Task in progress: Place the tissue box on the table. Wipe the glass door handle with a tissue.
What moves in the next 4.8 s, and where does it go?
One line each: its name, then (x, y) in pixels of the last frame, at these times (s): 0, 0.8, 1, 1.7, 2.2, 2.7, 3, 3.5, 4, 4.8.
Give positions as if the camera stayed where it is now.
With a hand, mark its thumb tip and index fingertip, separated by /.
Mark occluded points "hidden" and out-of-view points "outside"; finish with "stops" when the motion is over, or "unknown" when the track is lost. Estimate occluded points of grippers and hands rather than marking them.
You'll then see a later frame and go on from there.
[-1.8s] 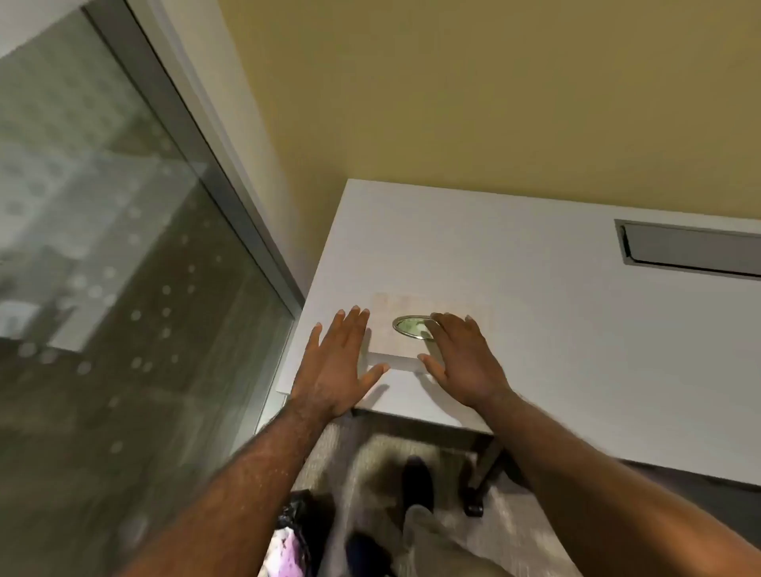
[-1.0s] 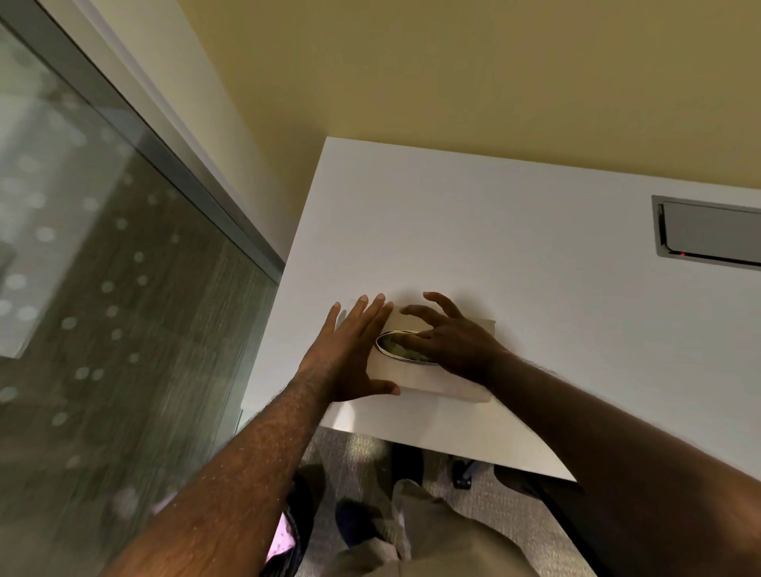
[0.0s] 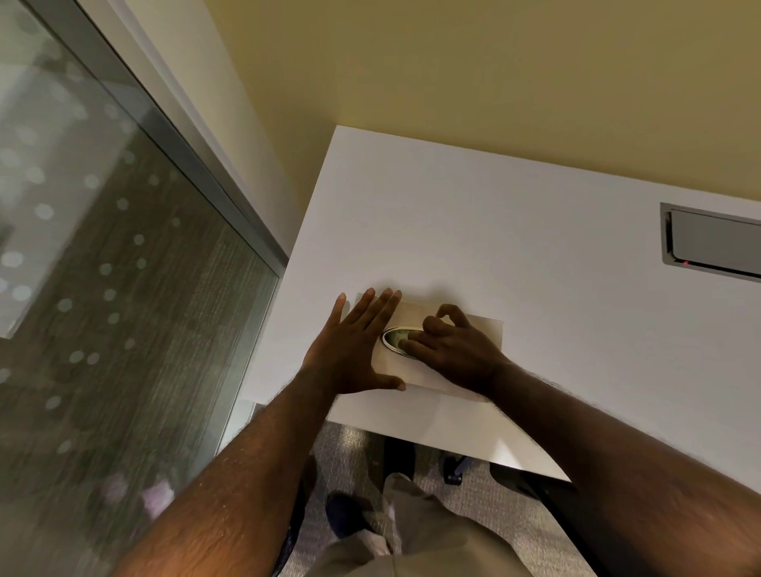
white tissue: hidden (417, 347) (404, 347) outside outside hidden hidden hidden hidden hidden
left hand: (410, 380)/(395, 293) (405, 381)/(392, 292) (395, 385)/(372, 300) outside unknown
right hand: (422, 343)/(405, 334) (409, 364)/(419, 341) (417, 369)/(415, 351) (197, 565)/outside outside unknown

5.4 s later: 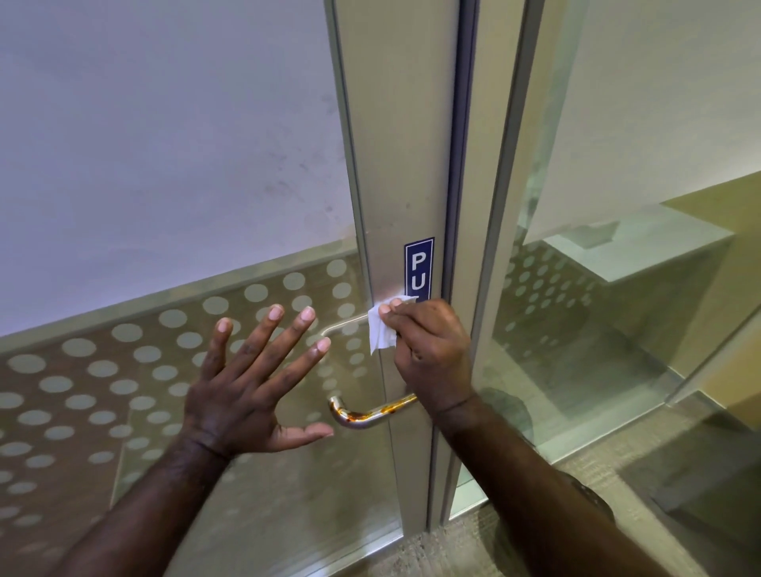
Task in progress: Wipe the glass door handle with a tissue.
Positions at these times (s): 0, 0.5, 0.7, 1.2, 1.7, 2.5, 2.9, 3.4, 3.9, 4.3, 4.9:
white tissue: (384, 322) (374, 278) (367, 276) (371, 275) (385, 307) (446, 344) (422, 375) (421, 378) (419, 378) (421, 381) (383, 407)
left hand: (335, 419)/(324, 325) (334, 416)/(322, 323) (333, 417)/(322, 322) (334, 420)/(319, 322) (334, 418)/(318, 321) (338, 415)/(320, 321) (337, 412)/(319, 320) (339, 403)/(317, 321) stops
right hand: (407, 314)/(389, 303) (399, 272)/(389, 255) (381, 280)/(386, 254) (385, 284)/(385, 260) (405, 312)/(397, 293) (461, 349)/(452, 336) (446, 390)/(421, 359) (448, 385)/(411, 374) (431, 407)/(413, 372) (454, 381)/(414, 371) (397, 419)/(377, 395)

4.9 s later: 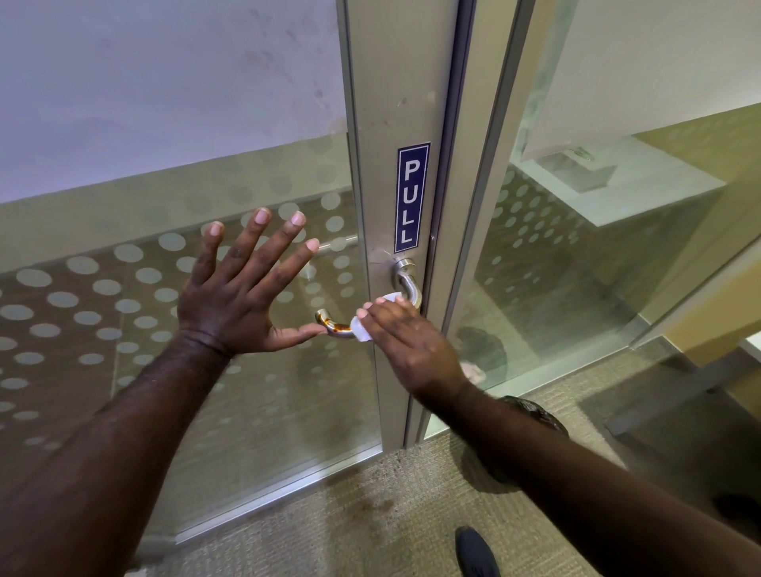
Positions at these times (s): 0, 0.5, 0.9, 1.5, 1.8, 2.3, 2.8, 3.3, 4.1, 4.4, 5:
white tissue: (369, 321) (396, 309) (396, 309) (303, 321) (312, 316) (329, 307) (382, 315) (418, 268) (408, 268) (404, 265) (402, 265)
left hand: (327, 314)/(304, 227) (326, 314)/(304, 227) (329, 314)/(307, 227) (310, 293)/(307, 226) (299, 287)/(309, 230) (313, 297)/(310, 233) (317, 307)/(308, 231) (321, 309)/(311, 233) (326, 318)/(308, 230) stops
right hand: (382, 332)/(364, 309) (417, 309)/(394, 294) (401, 318)/(395, 294) (327, 332)/(322, 308) (311, 320)/(311, 322) (322, 339)/(322, 322) (405, 323)/(385, 307) (424, 279)/(425, 260) (412, 274)/(409, 270) stops

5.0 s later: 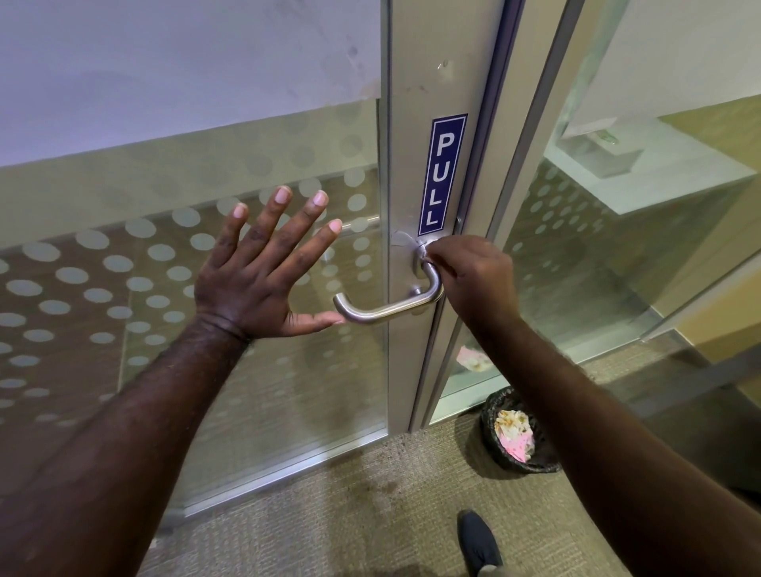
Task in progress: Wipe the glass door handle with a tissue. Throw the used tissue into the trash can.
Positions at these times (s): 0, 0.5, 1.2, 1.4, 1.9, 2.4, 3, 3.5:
white tissue: (426, 249) (451, 262) (466, 300) (485, 305) (589, 325) (637, 348) (590, 385) (587, 394)
left hand: (349, 302)/(331, 207) (349, 302)/(331, 207) (345, 307)/(328, 208) (350, 307)/(329, 207) (619, 396)/(632, 330) (614, 305)/(620, 270) (599, 322)/(597, 281) (597, 322)/(594, 280)
right hand: (430, 257)/(431, 251) (437, 252)/(443, 248) (460, 286)/(461, 286) (478, 294)/(480, 290) (588, 322)/(590, 322) (636, 348)/(643, 349) (594, 395)/(592, 391) (585, 391)/(585, 391)

